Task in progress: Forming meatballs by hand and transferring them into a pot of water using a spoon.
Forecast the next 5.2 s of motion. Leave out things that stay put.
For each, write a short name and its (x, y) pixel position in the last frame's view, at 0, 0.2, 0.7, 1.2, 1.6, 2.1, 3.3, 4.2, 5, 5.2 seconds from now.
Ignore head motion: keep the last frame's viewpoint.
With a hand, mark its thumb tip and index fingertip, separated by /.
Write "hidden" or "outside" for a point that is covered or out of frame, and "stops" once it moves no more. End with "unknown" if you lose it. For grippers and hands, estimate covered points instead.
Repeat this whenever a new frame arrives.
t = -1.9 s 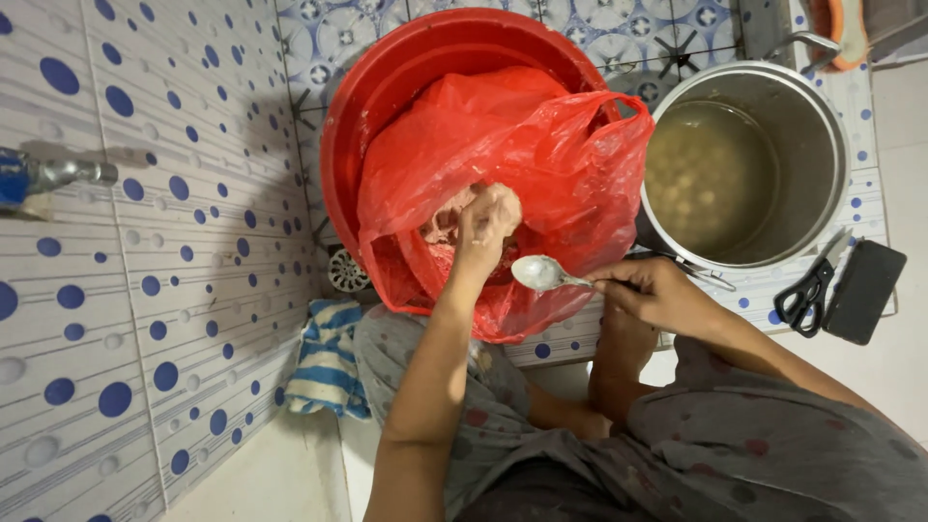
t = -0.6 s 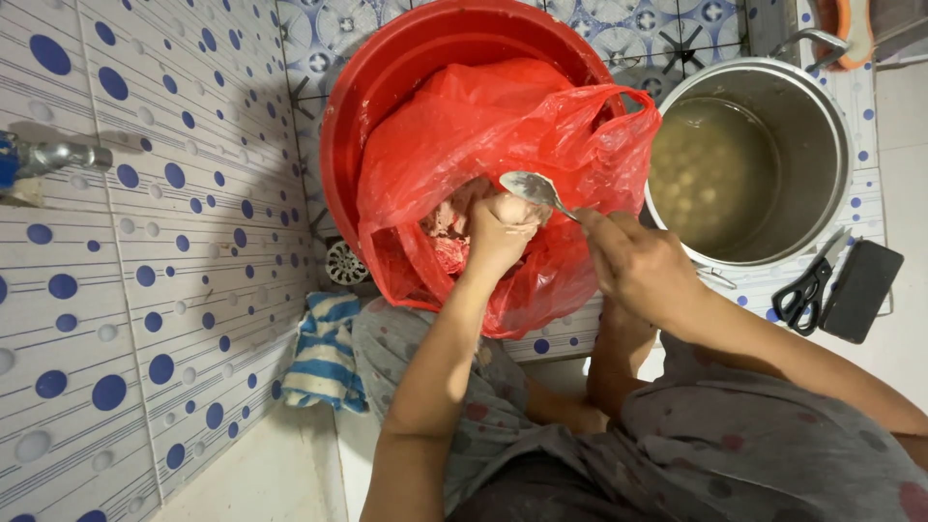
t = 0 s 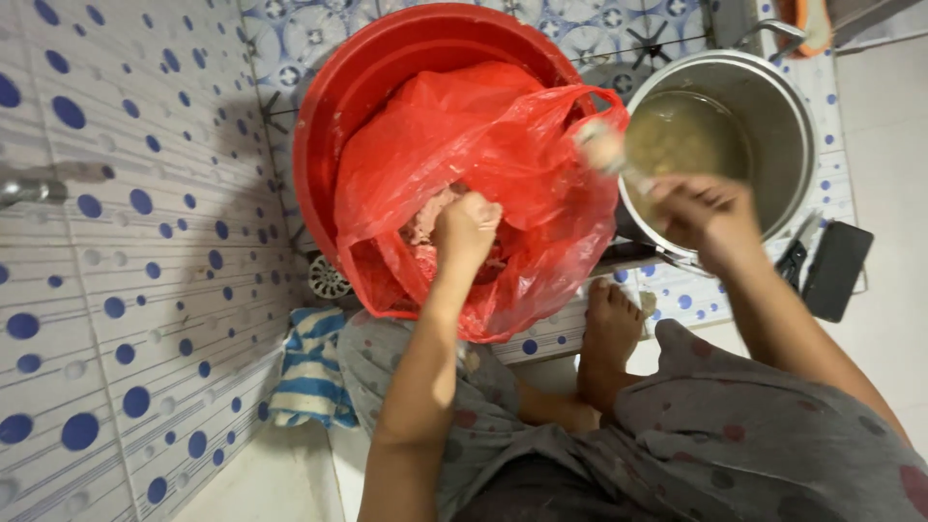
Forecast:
metal spoon: (626, 170) (693, 156) (701, 115) (533, 243) (512, 254) (530, 219) (592, 191) (588, 195) (536, 234) (568, 221)
handful of pink meat paste: (483, 215) (478, 211) (472, 207) (498, 222) (471, 218) (479, 211) (502, 235) (500, 224) (486, 231) (495, 236)
pink meatball: (600, 146) (672, 139) hidden hidden hidden hidden hidden hidden hidden hidden
pink meatball: hidden hidden hidden hidden hidden hidden (498, 231) hidden (506, 226) (536, 205)
left hand: (494, 206)/(483, 219) (491, 202)/(474, 221) (500, 199)/(482, 209) (517, 211)/(522, 214) (434, 184)/(469, 204) (472, 189)/(487, 192) (540, 233)/(517, 244) (522, 223)/(513, 204) (512, 234)/(510, 231) (508, 248)/(504, 244)
right hand: (650, 202)/(650, 203) (709, 176)/(700, 171) (713, 155)/(704, 147) (557, 242)/(548, 240) (565, 268)/(539, 257) (583, 250)/(553, 226) (625, 214)/(611, 204) (618, 219)/(604, 208) (570, 249)/(555, 243) (613, 235)/(598, 227)

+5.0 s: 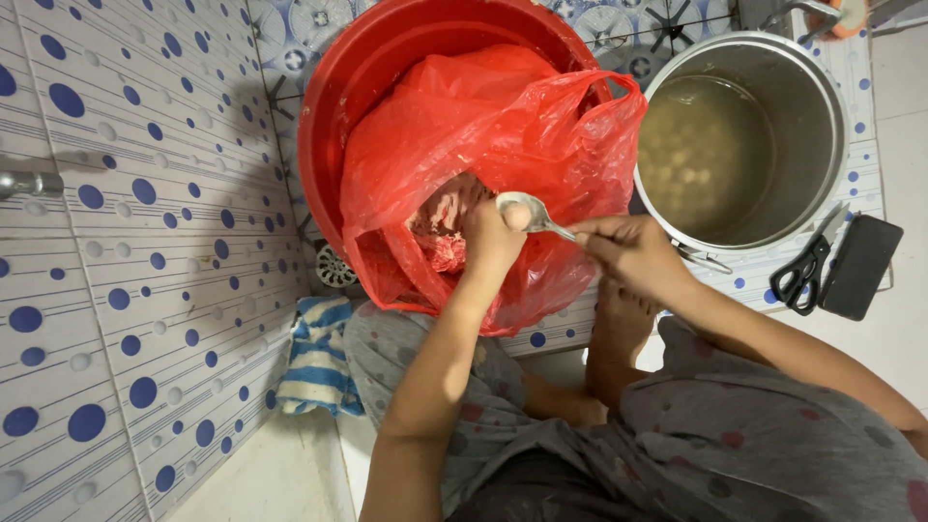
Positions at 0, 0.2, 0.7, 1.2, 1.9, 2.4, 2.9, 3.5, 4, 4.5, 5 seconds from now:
metal spoon: (548, 225) (582, 211) (702, 170) (720, 164) (689, 195) (733, 153) (711, 138) (689, 140) (687, 141) (684, 142) (679, 147)
handful of pink meat paste: (496, 220) (505, 225) (468, 221) (455, 225) (439, 230) (470, 210) (448, 212) (466, 222) (480, 220) (491, 228) (492, 226)
pink meatball: (516, 216) (549, 194) hidden hidden hidden hidden hidden hidden hidden hidden hidden
left hand: (522, 224)/(521, 220) (518, 237)/(514, 233) (476, 239)/(474, 230) (434, 212)/(433, 209) (455, 246)/(434, 215) (494, 221)/(456, 245) (461, 192)/(436, 192) (498, 198)/(480, 198) (497, 207)/(492, 216) (520, 210)/(488, 227) (519, 209)/(502, 211)
right hand: (583, 241)/(567, 234) (629, 227)/(613, 218) (719, 185)/(710, 179) (737, 181)/(727, 180) (713, 200)/(702, 196) (754, 170)/(742, 160) (750, 168)/(743, 154) (727, 167)/(718, 157) (726, 170)/(717, 159) (722, 171)/(714, 161) (717, 175)/(709, 164)

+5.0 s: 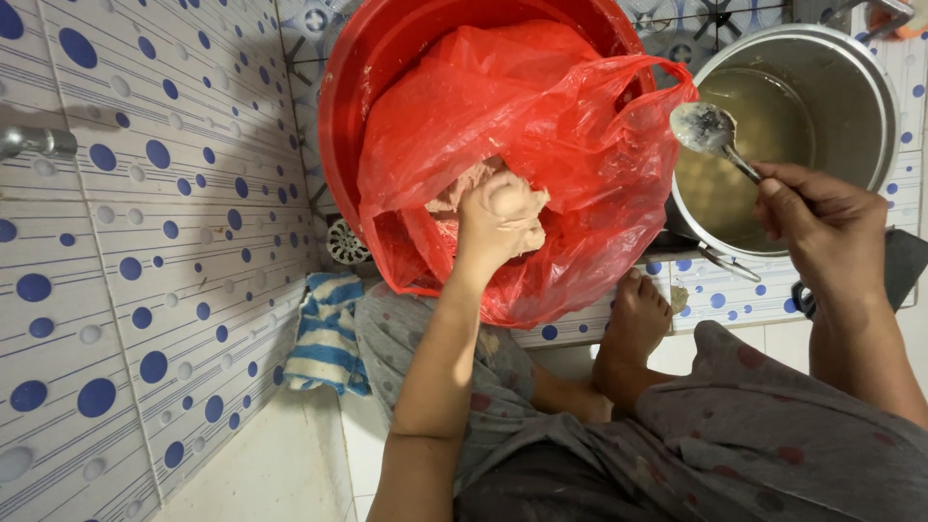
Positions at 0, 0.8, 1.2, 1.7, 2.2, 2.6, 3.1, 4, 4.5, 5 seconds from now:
metal spoon: (726, 148) (581, 182) (570, 209) (768, 141) (897, 91) outside (809, 129) (793, 146) (794, 149) (785, 151)
handful of pink meat paste: (519, 218) (531, 213) (505, 193) (509, 183) (478, 207) (493, 195) (494, 205) (508, 208) (513, 214) (513, 216)
pink meatball: (506, 199) (517, 192) (533, 194) (745, 115) hidden hidden hidden hidden hidden hidden
left hand: (549, 202)/(531, 202) (559, 195)/(540, 203) (530, 196)/(527, 193) (527, 182)/(504, 199) (495, 218)/(481, 204) (500, 186)/(500, 178) (516, 179)/(489, 193) (538, 185)/(533, 192) (535, 195)/(533, 206) (542, 204)/(524, 213)
right hand: (766, 181)/(757, 169) (633, 223)/(609, 209) (606, 228)/(594, 222) (790, 167)/(783, 159) (870, 140)/(877, 134) outside (803, 178)/(809, 163) (790, 189)/(797, 174) (792, 190)/(795, 174) (785, 191)/(790, 177)

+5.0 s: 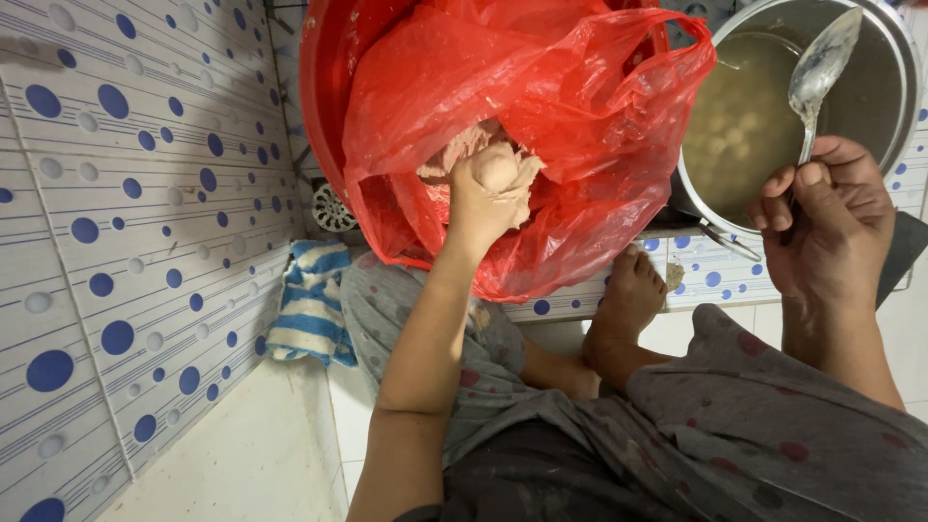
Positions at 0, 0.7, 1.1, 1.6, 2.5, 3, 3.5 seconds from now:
metal spoon: (809, 122) (586, 158) (571, 186) (777, 113) (586, 202) (613, 196) (638, 174)
handful of pink meat paste: (509, 186) (527, 189) (502, 172) (506, 165) (518, 172) (506, 173) (513, 179)
pink meatball: (496, 170) (520, 169) (529, 171) (757, 77) hidden hidden hidden
left hand: (541, 173)/(521, 183) (564, 177)/(543, 176) (531, 178)/(529, 167) (517, 154)/(496, 175) (498, 139)/(514, 147) (550, 153)/(524, 157) (548, 169)/(540, 160)
right hand: (804, 167)/(810, 151) (637, 190)/(612, 177) (602, 206)/(589, 199) (793, 144)/(790, 137) (621, 220)/(610, 207) (648, 221)/(634, 204) (671, 197)/(662, 184)

